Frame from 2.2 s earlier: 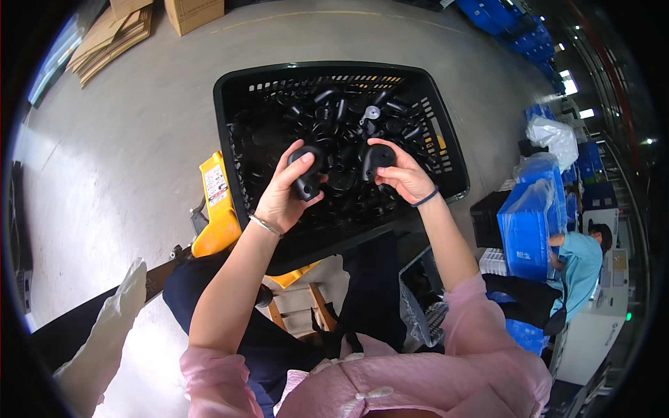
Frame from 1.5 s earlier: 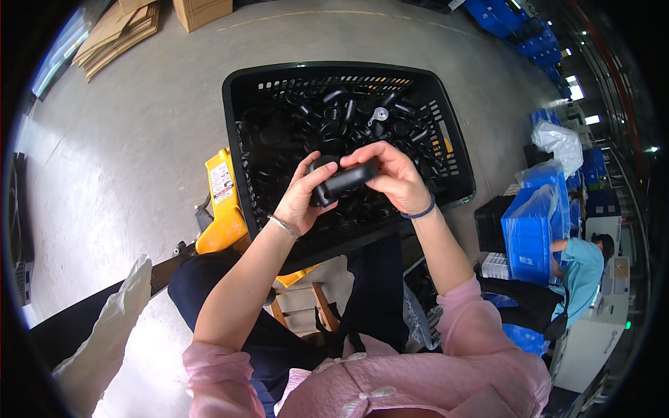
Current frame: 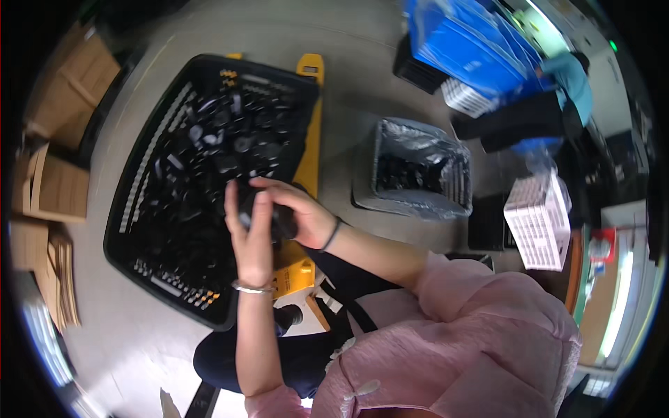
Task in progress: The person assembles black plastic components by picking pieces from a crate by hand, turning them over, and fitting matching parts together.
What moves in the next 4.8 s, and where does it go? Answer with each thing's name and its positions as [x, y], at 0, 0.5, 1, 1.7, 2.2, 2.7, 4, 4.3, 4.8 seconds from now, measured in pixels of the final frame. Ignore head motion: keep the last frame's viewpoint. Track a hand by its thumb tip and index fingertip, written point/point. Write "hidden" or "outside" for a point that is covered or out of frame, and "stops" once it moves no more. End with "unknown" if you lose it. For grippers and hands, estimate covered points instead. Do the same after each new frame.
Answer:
black plastic caster housing: hidden hidden [234, 91] [210, 205] [178, 217] [173, 209] [189, 243] [194, 251] [186, 252]
left hand: [259, 200]/[237, 187] [381, 173]/[357, 156] [198, 238]/[201, 229] [212, 227]/[200, 217] [177, 230]/[177, 207] [169, 225]/[171, 201] [171, 239]/[172, 230] [172, 232]/[176, 222] [172, 231]/[169, 224]
right hand: [272, 196]/[256, 187] [413, 161]/[401, 168] [228, 105]/[240, 82] [202, 181]/[203, 184] [258, 145]/[251, 114] [262, 193]/[259, 183] [186, 180]/[180, 186] [187, 188]/[178, 186] [209, 206]/[197, 197]

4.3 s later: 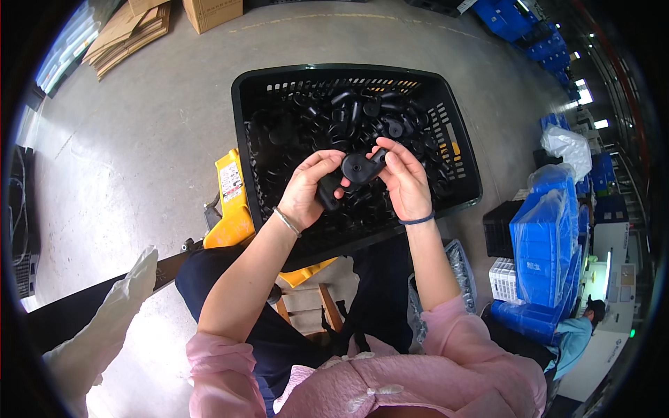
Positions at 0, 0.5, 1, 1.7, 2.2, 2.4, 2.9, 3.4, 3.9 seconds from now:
black plastic caster housing: [328, 189] [322, 182] [326, 185] [323, 177] [336, 193] [334, 194] [333, 193] [317, 197] [304, 203]
black plastic caster housing: [362, 167] [362, 174] [361, 162] [365, 157] [364, 162] [360, 167] [360, 168] [307, 185] [292, 192]
left hand: [336, 157]/[342, 154] [338, 157]/[336, 147] [345, 161]/[346, 150] [325, 139]/[337, 146] [347, 156]/[353, 157] [344, 155]/[350, 160] [344, 154]/[350, 157] [306, 148]/[330, 161] [289, 156]/[306, 172]
right hand: [391, 155]/[380, 141] [380, 181]/[375, 163] [372, 180]/[376, 158] [392, 168]/[367, 161] [354, 173]/[369, 139] [359, 162]/[365, 146] [386, 147]/[367, 152] [325, 171]/[329, 161] [370, 182]/[381, 177]

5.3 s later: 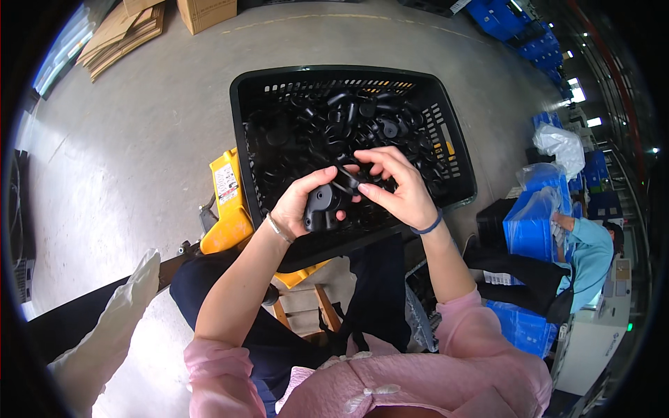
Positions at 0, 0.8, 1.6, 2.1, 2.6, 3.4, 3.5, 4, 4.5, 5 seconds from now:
black plastic caster housing: [329, 212] [330, 203] [328, 205] [323, 206] [324, 197] hidden hidden hidden hidden hidden
black plastic caster housing: [319, 205] [320, 196] [318, 196] [314, 196] [321, 190] hidden hidden hidden hidden hidden
black plastic caster housing: [348, 177] [357, 158] [341, 181] [335, 180] [337, 186] hidden hidden hidden hidden hidden
black plastic caster housing: hidden hidden hidden hidden hidden hidden hidden [355, 150] [369, 149] [341, 180]
left hand: [331, 162]/[351, 171] [326, 159]/[345, 168] [320, 156]/[343, 163] [315, 149]/[344, 162] [317, 157]/[337, 169] [468, 305]/[456, 299] [463, 305]/[461, 296] [287, 165]/[294, 161] [317, 171]/[323, 165] [318, 162]/[347, 158]
right hand: [368, 184]/[362, 152] [366, 177]/[373, 160] [349, 206]/[355, 174] [339, 209]/[360, 161] [325, 222]/[349, 166] [452, 297]/[448, 290] [450, 282]/[438, 274] [347, 152]/[358, 151] [383, 163]/[376, 145] [352, 143]/[355, 128]

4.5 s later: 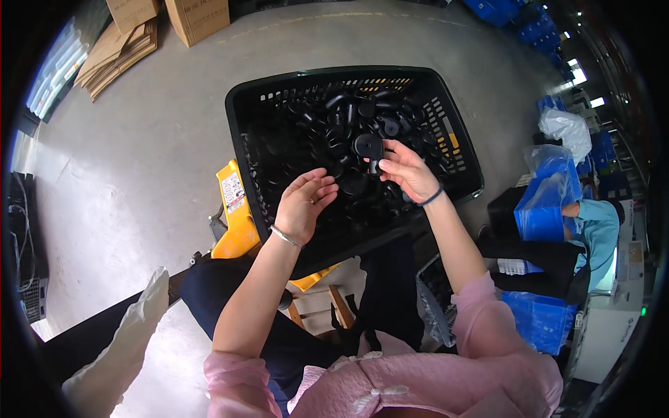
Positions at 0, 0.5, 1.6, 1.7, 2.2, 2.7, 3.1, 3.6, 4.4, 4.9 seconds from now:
black plastic caster housing: [369, 149] [341, 185] [338, 192] [339, 192] [322, 192] [323, 195] [340, 182] [350, 175] [357, 198] [360, 209]
black plastic caster housing: hidden hidden [373, 164] [374, 164] [340, 184] [344, 182] hidden hidden [362, 167] [362, 169]
left hand: [318, 176]/[324, 169] [317, 168]/[346, 161] [318, 162]/[355, 171] [325, 164]/[351, 173] [311, 163]/[325, 186] [304, 161]/[328, 187] [306, 148]/[354, 157] [326, 143]/[361, 153] [341, 171]/[342, 178] [367, 181]/[361, 178]
right hand: [383, 164]/[377, 145] [353, 145]/[355, 129] [385, 159]/[379, 154] [386, 162]/[378, 155] [339, 188]/[340, 178] [347, 178]/[348, 168] [358, 170]/[358, 163] [361, 166]/[361, 160] [374, 157]/[368, 151] [377, 163]/[361, 155]

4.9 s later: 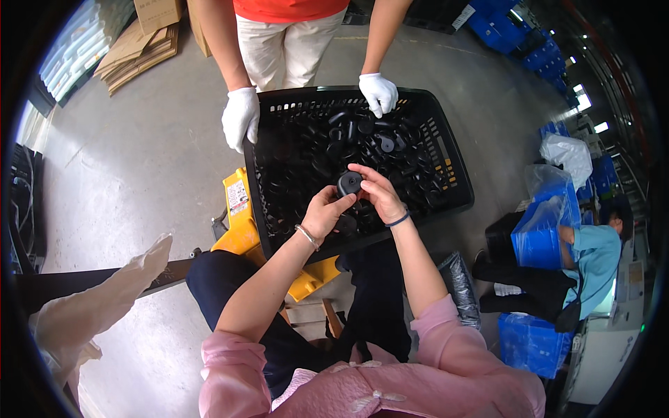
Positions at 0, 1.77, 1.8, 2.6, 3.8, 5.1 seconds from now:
black plastic caster housing: [350, 185] [360, 175] [360, 176] [359, 174] [354, 189] [369, 187]
left hand: [353, 196]/[350, 194] [354, 193]/[342, 169] [355, 196]/[342, 167] [352, 208]/[345, 174] [341, 181]/[339, 187] [351, 174]/[362, 190]
right hand: [364, 180]/[350, 171] [365, 177]/[364, 158] [367, 176]/[366, 157] [364, 177]/[364, 159] [366, 177]/[349, 174] [374, 170]/[362, 181]

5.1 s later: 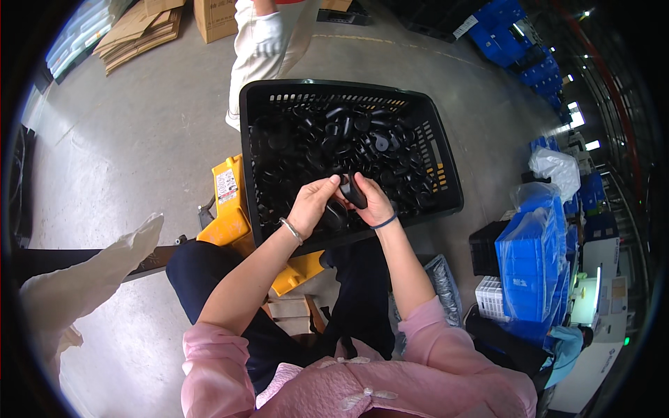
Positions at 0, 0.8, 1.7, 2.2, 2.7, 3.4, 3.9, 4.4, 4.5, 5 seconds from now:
black plastic caster housing: [334, 217] hidden hidden hidden hidden hidden hidden [324, 191] [323, 188] [327, 184]
black plastic caster housing: [352, 191] [359, 172] [360, 167] [363, 164] [359, 166] [363, 163] [363, 162] [366, 163] [366, 164] [356, 167]
left hand: [335, 177]/[345, 194] [350, 195]/[355, 194] [343, 183]/[338, 166] [346, 197]/[346, 170] [340, 195]/[337, 167] [342, 194]/[337, 165] [343, 197]/[344, 175] [310, 167]/[323, 175] [309, 164]/[323, 171] [315, 156]/[328, 157]
right hand: [359, 173]/[345, 184] [375, 162]/[357, 164] [366, 177]/[372, 158] [367, 176]/[375, 157] [364, 177]/[371, 159] [369, 176]/[374, 158] [370, 173]/[373, 157] [383, 162]/[370, 165] [383, 162]/[366, 166] [373, 167]/[361, 164]

